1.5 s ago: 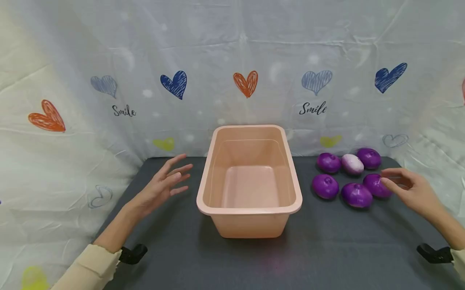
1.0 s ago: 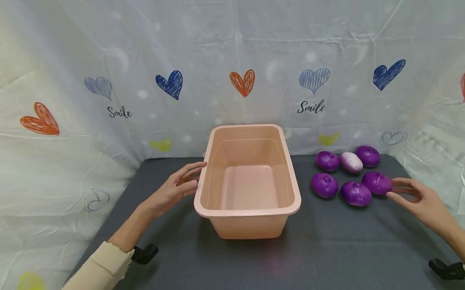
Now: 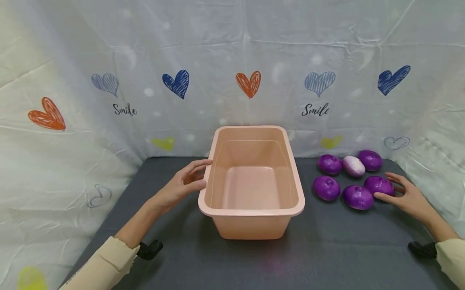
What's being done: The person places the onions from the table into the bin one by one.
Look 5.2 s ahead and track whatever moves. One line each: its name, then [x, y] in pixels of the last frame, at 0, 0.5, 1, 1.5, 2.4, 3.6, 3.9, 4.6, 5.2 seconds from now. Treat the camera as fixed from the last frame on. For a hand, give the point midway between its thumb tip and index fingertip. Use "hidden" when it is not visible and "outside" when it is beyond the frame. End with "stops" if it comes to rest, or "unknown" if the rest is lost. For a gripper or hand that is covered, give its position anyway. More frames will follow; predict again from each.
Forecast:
purple onion: [379, 187] [379, 188] [389, 182] [384, 171] [339, 147] [291, 138] [281, 144] [230, 195] [230, 195]
right hand: [362, 181] [361, 184] [370, 178] [366, 167] [324, 145] [278, 138] [271, 138] [306, 151] [335, 166]

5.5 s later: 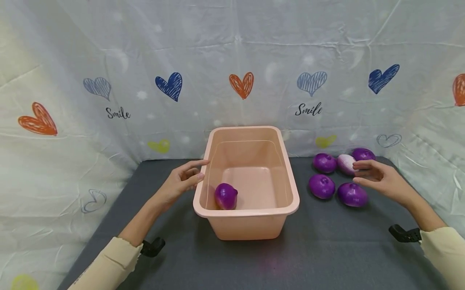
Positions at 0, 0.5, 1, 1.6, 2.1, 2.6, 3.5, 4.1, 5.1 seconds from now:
purple onion: [352, 194] [352, 194] [352, 194] [353, 193] [354, 184] [348, 170] [326, 150] [301, 141] [249, 198]
right hand: [337, 172] [337, 186] [336, 190] [336, 190] [339, 181] [334, 169] [312, 149] [290, 140] [254, 140]

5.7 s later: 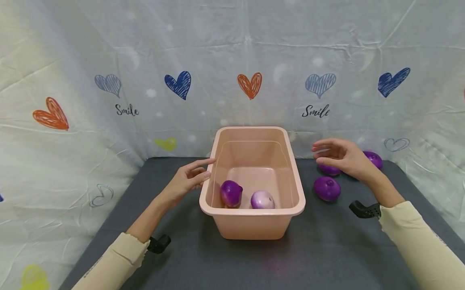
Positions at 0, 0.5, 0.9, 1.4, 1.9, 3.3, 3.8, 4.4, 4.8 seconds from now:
purple onion: [327, 188] [327, 188] [327, 188] [327, 188] [327, 189] [346, 178] [337, 167] [325, 159] [315, 152]
right hand: [299, 153] [317, 167] [326, 175] [316, 184] [309, 186] [332, 175] [324, 165] [311, 155] [302, 150]

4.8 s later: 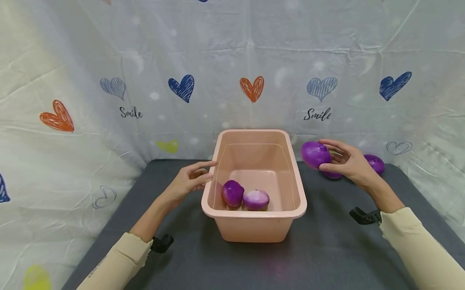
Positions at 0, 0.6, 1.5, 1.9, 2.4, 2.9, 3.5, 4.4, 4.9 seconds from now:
purple onion: [316, 155] [298, 147] [270, 153] [275, 208] stops
right hand: [303, 153] [287, 146] [260, 151] [267, 153] [291, 156] [317, 160] [346, 167] [350, 175] [343, 169]

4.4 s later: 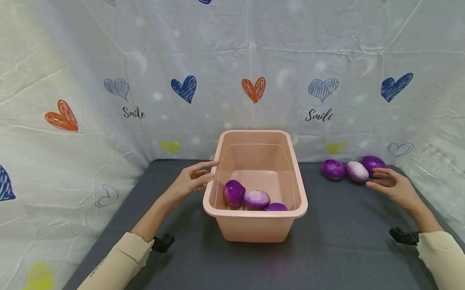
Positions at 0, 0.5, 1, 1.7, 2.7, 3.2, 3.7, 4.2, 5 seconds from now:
white and purple onion: [357, 172] [357, 172] [357, 172] [358, 170] [363, 160] [350, 159] [328, 147] [301, 136] [278, 134]
right hand: [352, 176] [345, 170] [342, 167] [341, 167] [348, 158] [336, 156] [314, 144] [289, 134] [265, 132]

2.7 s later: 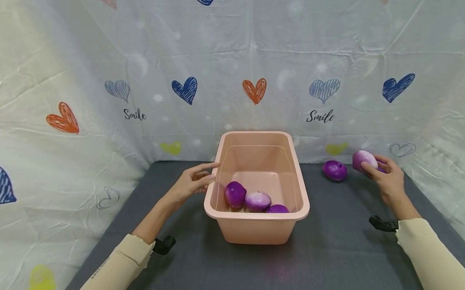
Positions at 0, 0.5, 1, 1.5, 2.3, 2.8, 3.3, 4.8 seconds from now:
white and purple onion: [365, 161] [352, 160] [330, 149] [303, 137] [280, 136] [260, 183] stops
right hand: [350, 159] [338, 157] [316, 145] [290, 135] [266, 133] [280, 138] [305, 147] [321, 167]

